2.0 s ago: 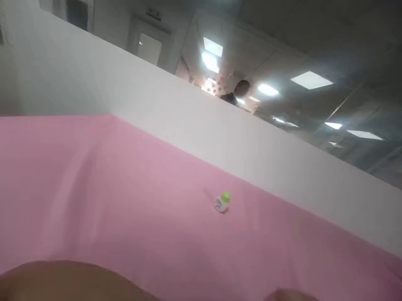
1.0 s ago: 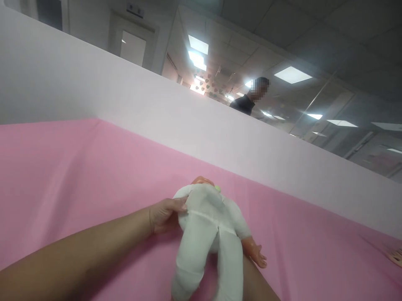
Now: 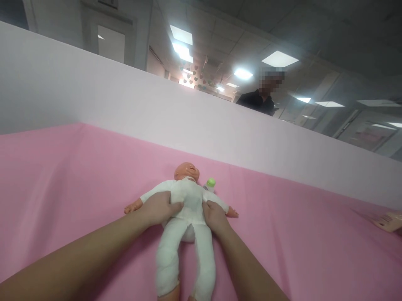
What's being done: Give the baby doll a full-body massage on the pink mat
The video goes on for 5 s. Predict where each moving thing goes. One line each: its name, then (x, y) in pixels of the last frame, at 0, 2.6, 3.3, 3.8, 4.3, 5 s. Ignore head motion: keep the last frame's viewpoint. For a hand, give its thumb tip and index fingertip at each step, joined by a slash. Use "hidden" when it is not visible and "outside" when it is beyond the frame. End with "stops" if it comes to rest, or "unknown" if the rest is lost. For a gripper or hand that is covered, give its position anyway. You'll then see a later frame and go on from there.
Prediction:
baby doll in white clothes: (187, 207) (177, 219) stops
right hand: (201, 201)/(199, 212) (189, 173)/(191, 170) (187, 175)/(191, 169) (191, 174)/(192, 170) (187, 175)/(191, 169) (191, 176)/(192, 170)

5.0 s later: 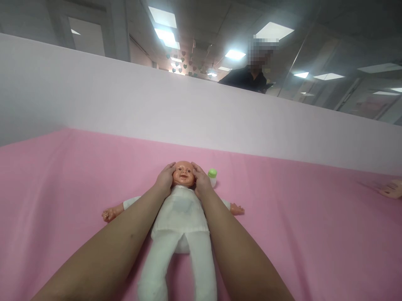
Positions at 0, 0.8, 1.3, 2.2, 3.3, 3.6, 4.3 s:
left hand: (177, 166)/(177, 163) (181, 167)/(177, 164) (175, 167)/(175, 163) (178, 167)/(176, 163) (178, 167)/(177, 163) (175, 166)/(177, 168) (183, 183)/(180, 175)

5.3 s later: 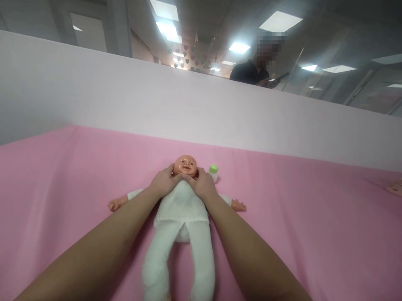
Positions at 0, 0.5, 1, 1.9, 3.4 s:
left hand: (185, 174)/(182, 169) (177, 168)/(180, 168) (185, 174)/(180, 171) (185, 174)/(181, 171) (177, 167)/(180, 168)
right hand: (183, 176)/(193, 173) (192, 171)/(190, 172) (185, 176)/(193, 172) (184, 176)/(194, 173) (195, 169)/(194, 175)

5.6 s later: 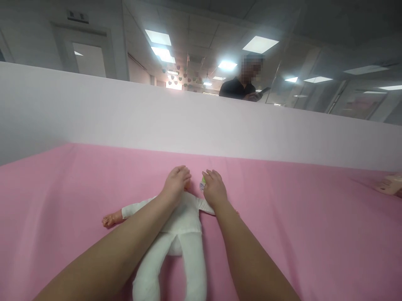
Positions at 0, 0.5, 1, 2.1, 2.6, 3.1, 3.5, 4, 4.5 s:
baby doll in white clothes: (182, 217) (185, 219) (185, 219) (185, 219) (185, 219) (185, 219) (185, 219) (173, 216) (176, 212)
left hand: (188, 168)/(188, 169) (206, 172)/(207, 178) (203, 173)/(206, 179) (157, 177)/(178, 182) (148, 174)/(169, 177) (152, 176)/(172, 179) (153, 176)/(173, 179) (166, 184)/(170, 187) (167, 194)/(173, 193)
right hand: (208, 184)/(202, 174) (209, 186)/(202, 175) (209, 184)/(203, 175) (143, 241)/(156, 195) unknown

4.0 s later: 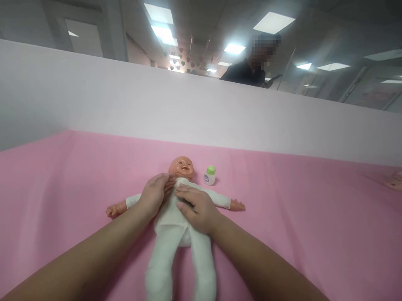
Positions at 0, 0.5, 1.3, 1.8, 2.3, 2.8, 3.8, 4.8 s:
left hand: (170, 175)/(175, 178) (171, 185)/(177, 184) (202, 262)/(221, 244) (181, 196)/(186, 186) (171, 186)/(177, 187) (173, 188)/(178, 186) (183, 197)/(187, 187) (173, 186)/(174, 190)
right hand: (177, 208)/(173, 195) (167, 264)/(159, 223) (203, 195)/(193, 188) (202, 197)/(193, 189) (165, 275)/(152, 247) (190, 201)/(187, 186) (202, 197)/(193, 189) (185, 209)/(179, 192)

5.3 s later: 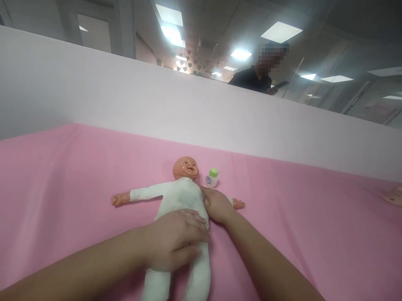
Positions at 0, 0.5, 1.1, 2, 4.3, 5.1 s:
left hand: (201, 250)/(214, 241) (179, 193)/(184, 185) (174, 189)/(179, 186) (138, 192)/(135, 187) (131, 180)/(134, 177) unknown
right hand: (205, 200)/(195, 191) (207, 202)/(193, 190) (166, 269)/(156, 225) (234, 213)/(231, 207) (232, 194)/(232, 194) (233, 190)/(231, 194)

